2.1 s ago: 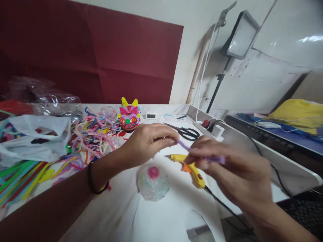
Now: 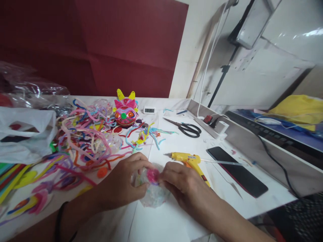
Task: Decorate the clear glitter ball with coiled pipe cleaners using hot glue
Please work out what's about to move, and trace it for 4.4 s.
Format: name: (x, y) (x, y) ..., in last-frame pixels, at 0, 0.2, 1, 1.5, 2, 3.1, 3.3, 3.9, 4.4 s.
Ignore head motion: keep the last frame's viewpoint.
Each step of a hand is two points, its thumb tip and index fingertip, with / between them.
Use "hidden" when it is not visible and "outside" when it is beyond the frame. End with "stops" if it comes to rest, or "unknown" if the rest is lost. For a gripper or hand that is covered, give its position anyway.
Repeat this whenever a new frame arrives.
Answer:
purple pipe cleaner: (157, 182) (157, 181) (160, 178) (159, 173) (158, 168) (155, 166) (155, 165) (159, 173) (162, 170)
left hand: (142, 182)/(156, 171) (145, 182)/(156, 172) (147, 179)/(155, 175) (145, 179)/(154, 175) (145, 180)/(154, 176) (144, 179)/(153, 176) (144, 179)/(154, 172) (145, 180)/(155, 173) (148, 180)/(156, 174)
right hand: (163, 179)/(163, 192) (164, 179)/(162, 190) (168, 176)/(165, 176) (167, 167)/(159, 168) (163, 164)/(154, 169) (152, 160)/(148, 163) (151, 159)/(146, 159) (155, 161)/(148, 162) (166, 164)/(163, 168)

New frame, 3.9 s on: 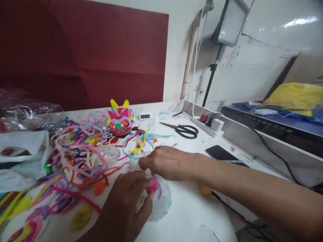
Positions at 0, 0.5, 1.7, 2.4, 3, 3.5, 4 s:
purple pipe cleaner: (157, 183) (160, 179) (157, 177) (155, 173) (165, 163) stops
yellow hot glue gun: (205, 190) (205, 190) (205, 190) (205, 190) (205, 190) (205, 190) (193, 166)
left hand: (143, 193)/(153, 184) (147, 193)/(154, 185) (145, 193)/(157, 187) (148, 194)/(162, 183) (148, 193)/(160, 190) (149, 191)/(159, 192) (149, 191)/(159, 187)
right hand: (152, 170)/(145, 172) (164, 172)/(161, 177) (159, 172)/(154, 175) (157, 171)/(149, 173) (170, 164)/(166, 159) (229, 210)/(219, 197) (212, 187)/(207, 183)

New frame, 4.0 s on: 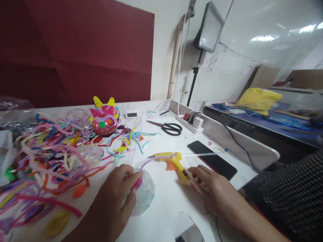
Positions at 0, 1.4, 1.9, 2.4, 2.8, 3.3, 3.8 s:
yellow hot glue gun: (174, 161) (200, 152) (182, 157) (166, 163) stops
left hand: (132, 188)/(142, 183) (127, 191)/(136, 169) stops
right hand: (190, 179)/(187, 175) (204, 168)/(201, 176) unknown

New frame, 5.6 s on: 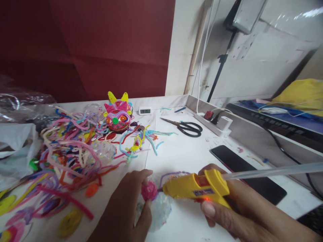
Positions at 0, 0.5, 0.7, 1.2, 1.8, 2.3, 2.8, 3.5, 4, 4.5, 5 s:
yellow hot glue gun: hidden (195, 183) (194, 182) (194, 182) (200, 183) (198, 185) (196, 182) (217, 190) (214, 197) (231, 234) (200, 217)

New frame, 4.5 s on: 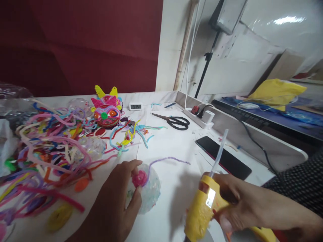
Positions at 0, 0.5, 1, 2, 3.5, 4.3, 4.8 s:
purple pipe cleaner: (163, 159) (162, 160) (157, 162) (138, 160) (127, 160) (128, 153) (128, 153)
yellow hot glue gun: (206, 204) (183, 196) stops
right hand: (221, 235)/(207, 204) (186, 203)/(195, 198) (163, 163)/(157, 161) (138, 159)/(140, 160) (123, 156)/(125, 158) (147, 173)/(145, 172) (148, 174)/(141, 175)

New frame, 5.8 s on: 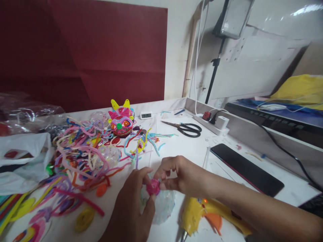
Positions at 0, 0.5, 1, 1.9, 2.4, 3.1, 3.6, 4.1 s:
left hand: (145, 192)/(150, 172) (146, 192)/(150, 172) (145, 193)/(150, 172) (145, 193)/(150, 173) (145, 189)/(155, 190) (147, 195)/(157, 199) (145, 196)/(157, 199) (145, 198)/(159, 201)

